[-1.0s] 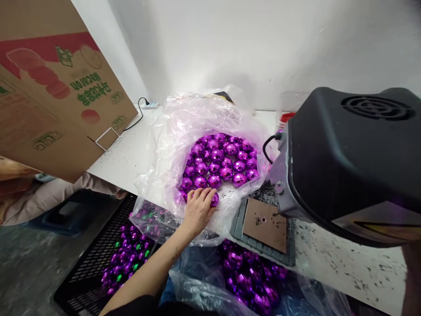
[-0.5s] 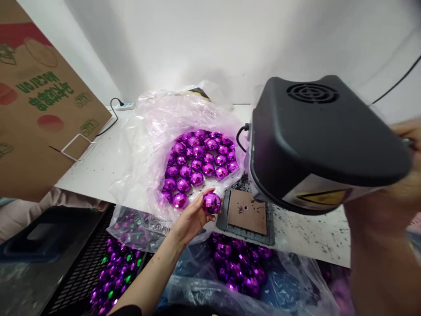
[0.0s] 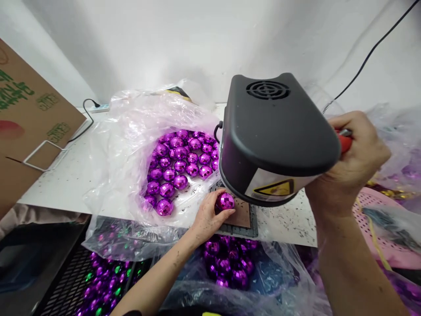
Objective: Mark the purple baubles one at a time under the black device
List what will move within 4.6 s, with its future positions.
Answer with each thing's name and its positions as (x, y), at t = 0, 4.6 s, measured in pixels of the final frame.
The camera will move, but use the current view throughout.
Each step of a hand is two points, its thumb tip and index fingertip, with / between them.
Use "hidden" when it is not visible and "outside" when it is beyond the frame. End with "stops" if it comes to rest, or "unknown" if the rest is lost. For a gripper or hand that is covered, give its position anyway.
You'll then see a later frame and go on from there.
purple faceted bauble: (164, 207) (211, 206)
red-handled press lever: (343, 140) (350, 134)
left hand: (232, 208)/(229, 196) (210, 201)/(215, 200)

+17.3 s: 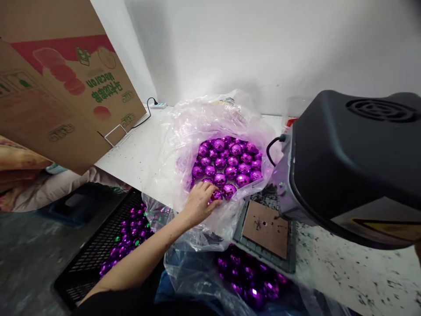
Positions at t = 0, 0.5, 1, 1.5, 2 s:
purple faceted bauble: (216, 196) (215, 201) (231, 210) (248, 215) (260, 218)
left hand: (222, 199)/(220, 192) (208, 193)/(219, 194) (225, 199)/(237, 205) (243, 205)/(251, 201) (268, 226)/(265, 208)

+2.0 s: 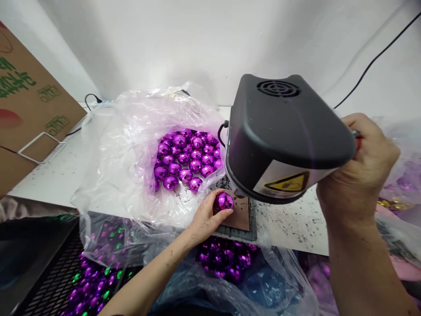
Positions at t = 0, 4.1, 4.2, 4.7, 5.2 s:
purple faceted bauble: (195, 184) (203, 206) (201, 205) (213, 200) (230, 204)
left hand: (231, 208)/(227, 192) (197, 201)/(208, 193) (201, 202)/(208, 193) (215, 193)/(217, 188) (234, 211)/(232, 194)
right hand: (323, 123)/(316, 141) (321, 132)/(315, 137) (317, 130)/(315, 137) (310, 132)/(309, 143) (312, 127)/(313, 141)

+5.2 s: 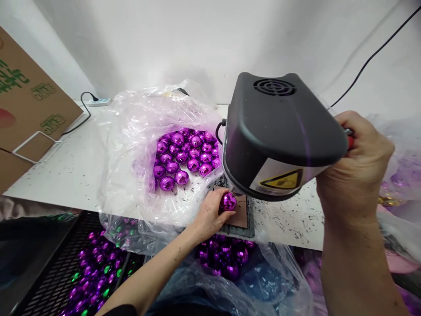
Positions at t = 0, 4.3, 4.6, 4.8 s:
purple faceted bauble: (182, 178) (193, 197) (209, 204) (214, 201)
left hand: (233, 210)/(231, 193) (199, 196)/(199, 189) (213, 201)/(213, 197) (219, 202)/(219, 191)

